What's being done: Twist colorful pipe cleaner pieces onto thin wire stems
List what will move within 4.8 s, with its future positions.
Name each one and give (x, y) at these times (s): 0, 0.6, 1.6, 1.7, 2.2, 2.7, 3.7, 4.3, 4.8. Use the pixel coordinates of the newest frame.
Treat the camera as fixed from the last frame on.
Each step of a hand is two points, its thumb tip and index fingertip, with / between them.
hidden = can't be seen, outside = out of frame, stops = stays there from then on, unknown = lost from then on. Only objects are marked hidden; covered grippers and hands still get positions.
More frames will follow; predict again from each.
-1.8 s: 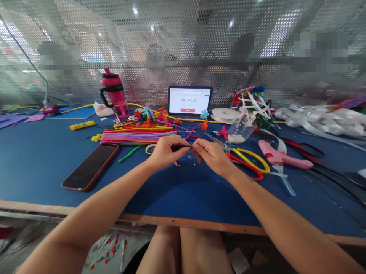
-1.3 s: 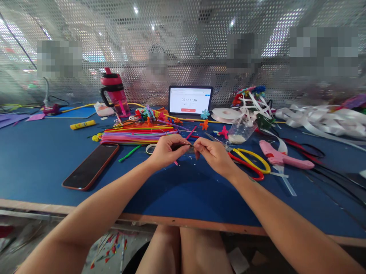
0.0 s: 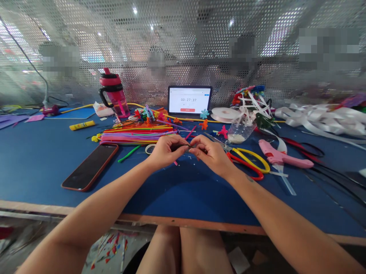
right hand: (190, 149)/(192, 149) (192, 146)/(194, 149) (193, 146)/(193, 151) (191, 149)/(192, 147) (194, 146)/(195, 152) (193, 146)/(195, 156) (194, 145)/(196, 156) (194, 146)/(195, 155) (193, 146)/(195, 151)

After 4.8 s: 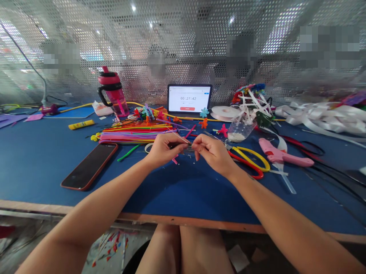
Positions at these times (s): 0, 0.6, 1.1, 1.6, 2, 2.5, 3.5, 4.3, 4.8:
left hand: (188, 146)/(190, 145) (190, 148)/(190, 147) (188, 146)/(190, 144) (188, 144)/(189, 143) (188, 144)/(188, 144) (187, 144)/(190, 141) (186, 142)/(188, 136) stops

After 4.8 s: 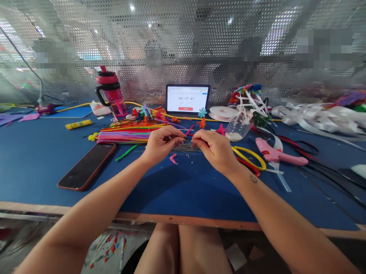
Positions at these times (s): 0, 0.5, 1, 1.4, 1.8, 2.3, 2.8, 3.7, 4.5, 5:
thin wire stem: (189, 139) (190, 142) (190, 143) (189, 142) (188, 143) (188, 144) (189, 144) (188, 142) (189, 143) (218, 125)
left hand: (185, 139)/(185, 138) (187, 142)/(188, 142) (185, 142)/(187, 143) (185, 143)/(185, 143) (187, 144)/(186, 143) (188, 146)/(187, 145) (187, 146)/(187, 144) (182, 145)/(189, 141) (181, 146)/(188, 143) (178, 138)/(181, 136)
right hand: (193, 140)/(193, 144) (194, 143)/(195, 142) (194, 144)/(196, 147) (192, 143)/(194, 146) (191, 145)/(191, 145) (192, 145)/(191, 149) (192, 144)/(192, 146) (191, 145)/(192, 152) (191, 145)/(192, 147) (229, 118)/(221, 121)

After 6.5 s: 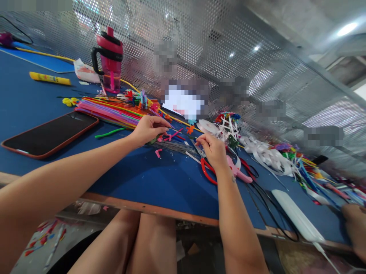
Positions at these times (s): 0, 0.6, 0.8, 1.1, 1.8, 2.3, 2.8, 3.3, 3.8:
thin wire stem: (197, 142) (196, 144) (195, 139) (196, 143) (192, 143) (191, 142) stops
right hand: (199, 139)/(197, 143) (198, 139)/(195, 143) (197, 141)/(196, 140) (196, 140)/(195, 142) (195, 141)/(194, 145) (193, 141)/(193, 146) (192, 142)/(192, 144) (190, 142)/(189, 140) (192, 141)/(190, 146)

